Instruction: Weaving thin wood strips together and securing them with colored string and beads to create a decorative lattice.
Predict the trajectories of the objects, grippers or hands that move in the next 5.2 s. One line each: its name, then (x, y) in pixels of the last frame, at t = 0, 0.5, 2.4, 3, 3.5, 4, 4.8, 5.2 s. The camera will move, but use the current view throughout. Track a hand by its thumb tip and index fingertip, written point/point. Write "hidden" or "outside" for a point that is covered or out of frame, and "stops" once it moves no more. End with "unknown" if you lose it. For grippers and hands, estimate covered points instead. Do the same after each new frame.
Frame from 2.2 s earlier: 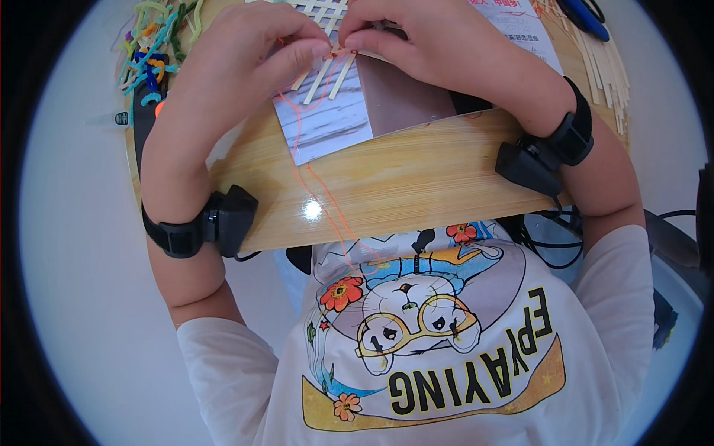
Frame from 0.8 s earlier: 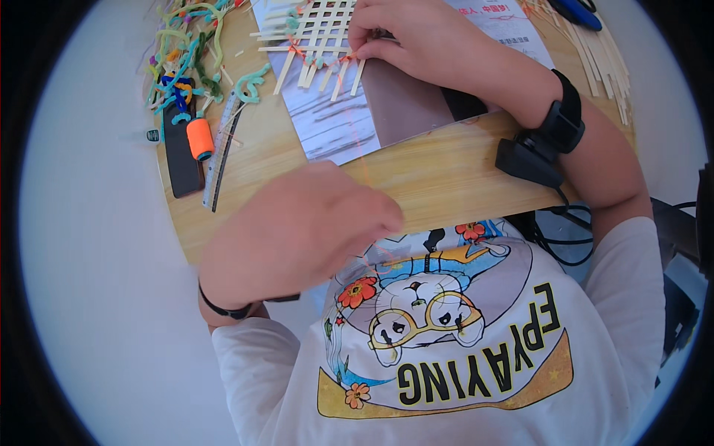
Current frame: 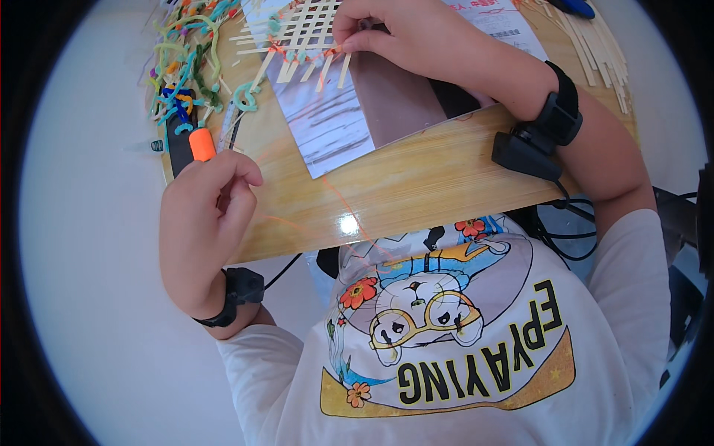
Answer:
woven wood strip lattice: (309, 26) (312, 22) (333, 17) stops
orange string: (332, 190) (325, 204) outside (521, 156) (419, 105) (416, 97) (398, 91) (413, 124)
left hand: (234, 190)/(245, 183) (260, 249)/(290, 257) (280, 50)/(306, 39) (425, 185)/(436, 180) (287, 45)/(283, 31) (257, 250)/(284, 218) (248, 277)/(245, 230) (285, 282)/(291, 235)

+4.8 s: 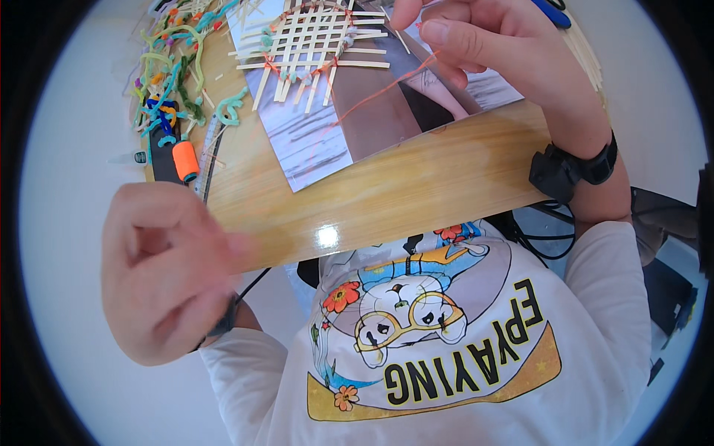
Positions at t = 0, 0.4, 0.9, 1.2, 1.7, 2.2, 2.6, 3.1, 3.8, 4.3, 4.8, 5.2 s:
orange string: (374, 96) (389, 128) (399, 147) stops
left hand: (227, 276)/(225, 227) (264, 282)/(269, 235) (373, 94)/(372, 59) (401, 105)/(388, 91) (363, 91)/(359, 85) (356, 82)/(345, 75) (350, 79)/(340, 74) (354, 87)/(345, 76) (348, 75)/(342, 58) (386, 97)/(378, 79) (346, 76)/(339, 71) (311, 74)/(305, 60)

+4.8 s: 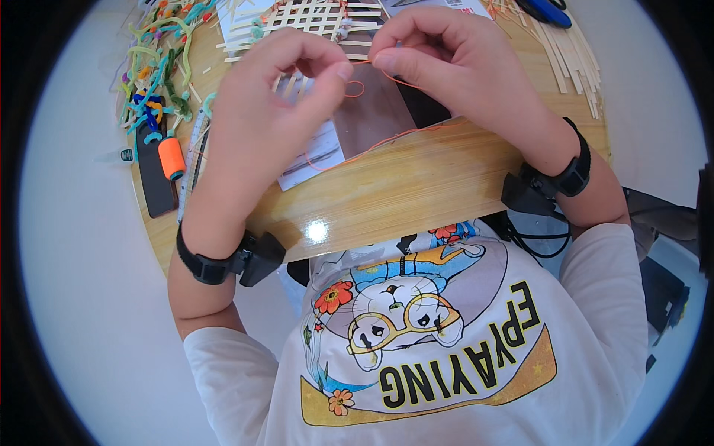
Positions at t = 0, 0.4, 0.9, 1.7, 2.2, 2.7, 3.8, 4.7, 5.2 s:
woven wood strip lattice: (307, 19) (307, 19) (299, 19) outside outside outside outside outside outside
orange string: (387, 139) (387, 140) (380, 141) (371, 141) (379, 140) stops
left hand: (337, 70)/(330, 65) (301, 68)/(295, 54) (294, 64)/(291, 57) (274, 56)/(283, 43) (290, 60)/(297, 50) (294, 64)/(300, 53) (291, 33)/(296, 24) (231, 26)/(240, 27) (277, 63)/(274, 63)
right hand: (382, 63)/(379, 59) (385, 53)/(384, 56) (395, 40)/(391, 42) (345, 23)/(339, 7) (351, 32)/(350, 20) (360, 50)/(366, 33) outside (340, 3)/(336, 11) (345, 4)/(340, 9)

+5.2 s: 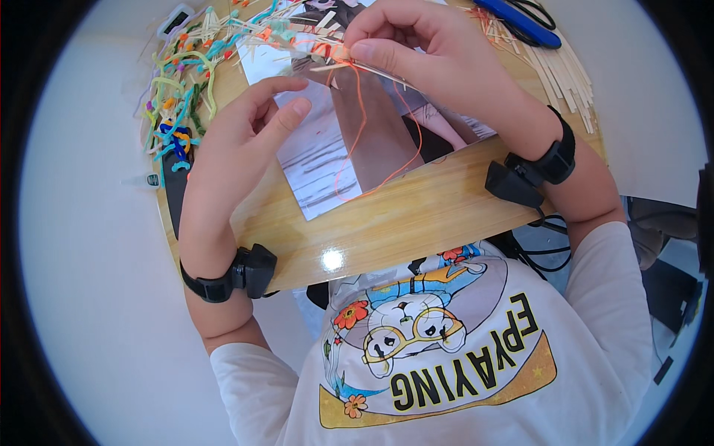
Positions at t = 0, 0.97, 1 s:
woven wood strip lattice: (307, 39) (297, 51) (297, 50)
left hand: (298, 106)/(293, 105) (296, 140)/(320, 105) (274, 136)/(312, 97)
right hand: (355, 55)/(351, 59) (353, 82)/(348, 72) (355, 83)/(350, 72)

